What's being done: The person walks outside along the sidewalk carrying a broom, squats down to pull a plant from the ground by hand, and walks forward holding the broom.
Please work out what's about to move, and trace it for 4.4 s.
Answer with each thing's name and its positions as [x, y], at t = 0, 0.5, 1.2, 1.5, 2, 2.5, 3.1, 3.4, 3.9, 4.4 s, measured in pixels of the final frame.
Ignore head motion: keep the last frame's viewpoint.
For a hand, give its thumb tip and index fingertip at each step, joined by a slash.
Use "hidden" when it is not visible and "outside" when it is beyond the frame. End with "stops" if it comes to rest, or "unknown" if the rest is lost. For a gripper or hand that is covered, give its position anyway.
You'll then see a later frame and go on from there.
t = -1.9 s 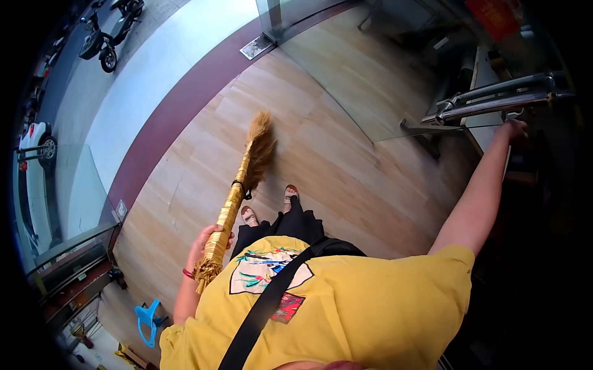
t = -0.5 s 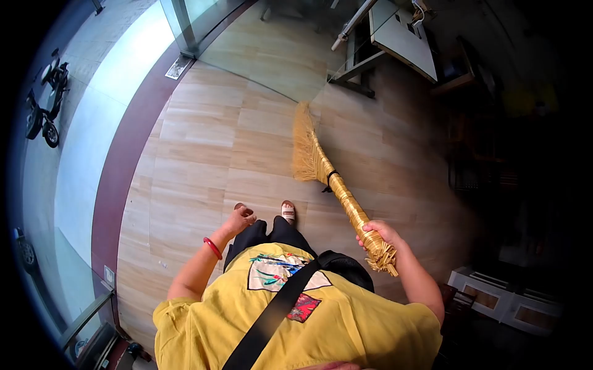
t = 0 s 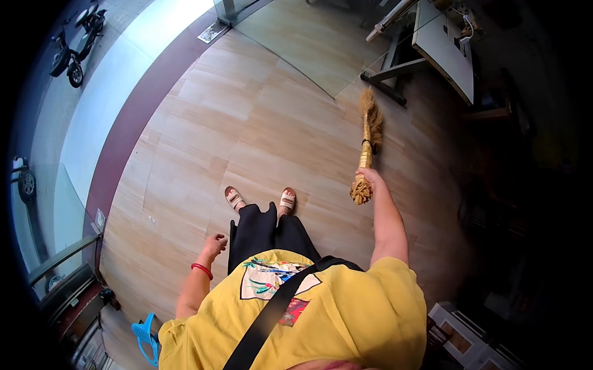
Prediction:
straw broom with gold-wrapped handle: [367, 144] [226, 166] [198, 133] [130, 140] [122, 107] [93, 185] [130, 261] [105, 212] [86, 123] [97, 159]
left hand: [226, 239]/[225, 238] [212, 248]/[212, 247] [195, 270]/[197, 270] [187, 260]/[189, 260] [172, 216]/[174, 217] [194, 230]/[198, 231] [184, 241]/[189, 241] [182, 237]/[188, 237] [158, 194]/[163, 196] [177, 171]/[182, 173]
right hand: [356, 171]/[357, 174] [219, 204]/[221, 204] [199, 154]/[200, 158] [135, 155]/[138, 160] [131, 109]/[133, 115] [101, 158]/[108, 169] [131, 246]/[134, 243] [102, 184]/[110, 183] [95, 107]/[100, 106] [97, 113]/[108, 117]

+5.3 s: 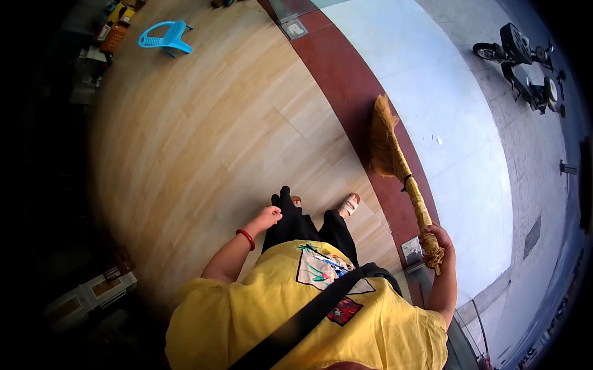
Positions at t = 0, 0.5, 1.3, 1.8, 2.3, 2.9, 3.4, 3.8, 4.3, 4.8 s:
straw broom with gold-wrapped handle: [409, 181] [371, 110] [363, 47] [346, 2] [412, 5] outside outside [452, 45] [462, 102] [484, 58]
left hand: [280, 217]/[279, 214] [270, 233]/[269, 236] [257, 146]/[257, 148] [279, 89]/[277, 93] [320, 44]/[319, 48] outside outside outside outside outside
right hand: [427, 229]/[423, 221] [405, 162]/[396, 154] [386, 68]/[382, 73] [363, 17]/[358, 20] [429, 18]/[424, 23] outside outside/[421, 3] [432, 46]/[439, 57] [451, 92]/[447, 87] [468, 52]/[464, 50]

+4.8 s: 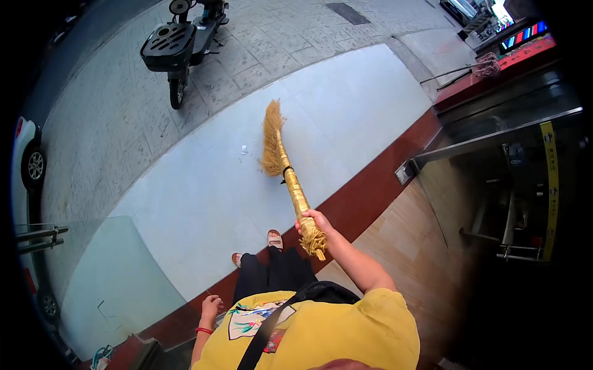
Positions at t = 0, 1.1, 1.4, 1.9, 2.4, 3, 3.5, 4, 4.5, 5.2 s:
straw broom with gold-wrapped handle: [290, 176] [253, 200] [279, 228] [249, 244] [185, 186] [176, 171] [140, 175] [142, 189] [87, 163] [93, 160]
left hand: [220, 299]/[220, 297] [210, 297]/[209, 295] [180, 311]/[181, 310] [161, 300]/[162, 298] [144, 278]/[145, 277] [118, 261]/[121, 259] [106, 247]/[109, 246] [104, 252]/[106, 251] [104, 254]/[108, 255] [103, 241]/[105, 241]
right hand: [304, 213]/[300, 218] [276, 241]/[277, 242] [273, 263]/[272, 263] [226, 245]/[219, 247] [180, 217]/[179, 221] [167, 204]/[172, 205] [139, 215]/[143, 218] [124, 203]/[127, 206] [88, 182]/[89, 187] [100, 173]/[102, 181]

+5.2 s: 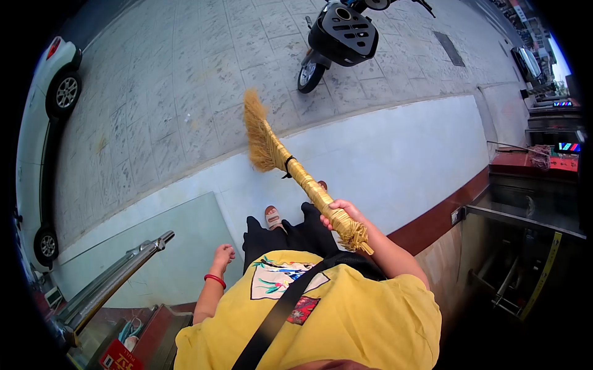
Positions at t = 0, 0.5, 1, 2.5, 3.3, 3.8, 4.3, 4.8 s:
straw broom with gold-wrapped handle: [293, 168] [349, 120] [349, 109] [227, 121] [187, 110] [188, 56] [146, 106] [111, 129]
left hand: [232, 249]/[232, 247] [273, 217]/[271, 216] [280, 213]/[277, 212] [276, 226]/[277, 231] [253, 210]/[255, 211] [230, 131]/[231, 136] [238, 136]/[241, 140] [181, 165]/[186, 166]
right hand: [332, 205]/[322, 210] [359, 137]/[350, 144] [377, 129]/[365, 135] [278, 113]/[283, 118] [221, 85]/[228, 89] [213, 41]/[219, 48] [166, 79]/[174, 84] [120, 103]/[127, 104]

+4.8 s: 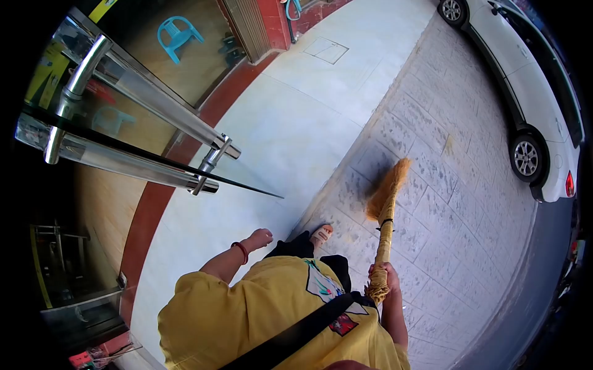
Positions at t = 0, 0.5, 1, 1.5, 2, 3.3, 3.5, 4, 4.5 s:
straw broom with gold-wrapped handle: [386, 226] [322, 142] [351, 90] [248, 61] [266, 38] [385, 30] [404, 28] outside outside
left hand: [272, 240]/[271, 239] [289, 224]/[287, 227] [307, 209]/[305, 214] [282, 144]/[282, 147] [257, 119]/[255, 125] [369, 1]/outside outside outside outside
right hand: [383, 265]/[373, 267] [360, 170]/[355, 179] [383, 109]/[378, 116] [274, 60]/[273, 67] [289, 36]/[286, 44] [402, 42]/[397, 46] [409, 38]/[404, 41] [376, 4]/[370, 5] outside

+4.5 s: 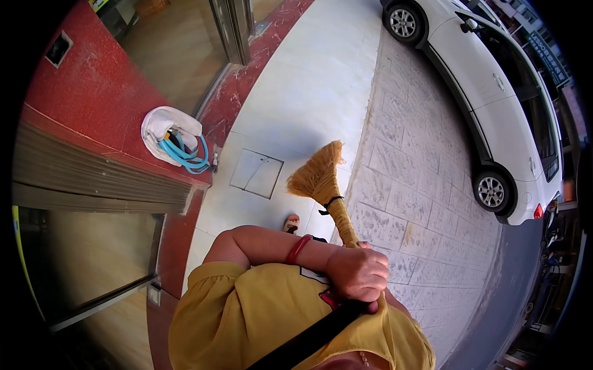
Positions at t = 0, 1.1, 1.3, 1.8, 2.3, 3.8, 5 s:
straw broom with gold-wrapped handle: [335, 205] [386, 139] [382, 139] [370, 132] [289, 119] [296, 40] [333, 11]
left hand: [374, 307]/[365, 286] [333, 127]/[336, 128] [296, 158]/[293, 123] [337, 115]/[332, 103] [303, 128]/[298, 129] [270, 94]/[267, 99] [291, 25]/[290, 28]
right hand: [362, 238]/[346, 242] [392, 154]/[380, 158] [396, 150]/[385, 155] [399, 141]/[390, 147] [334, 133]/[329, 144] [309, 50]/[304, 56] [336, 17]/[332, 20]

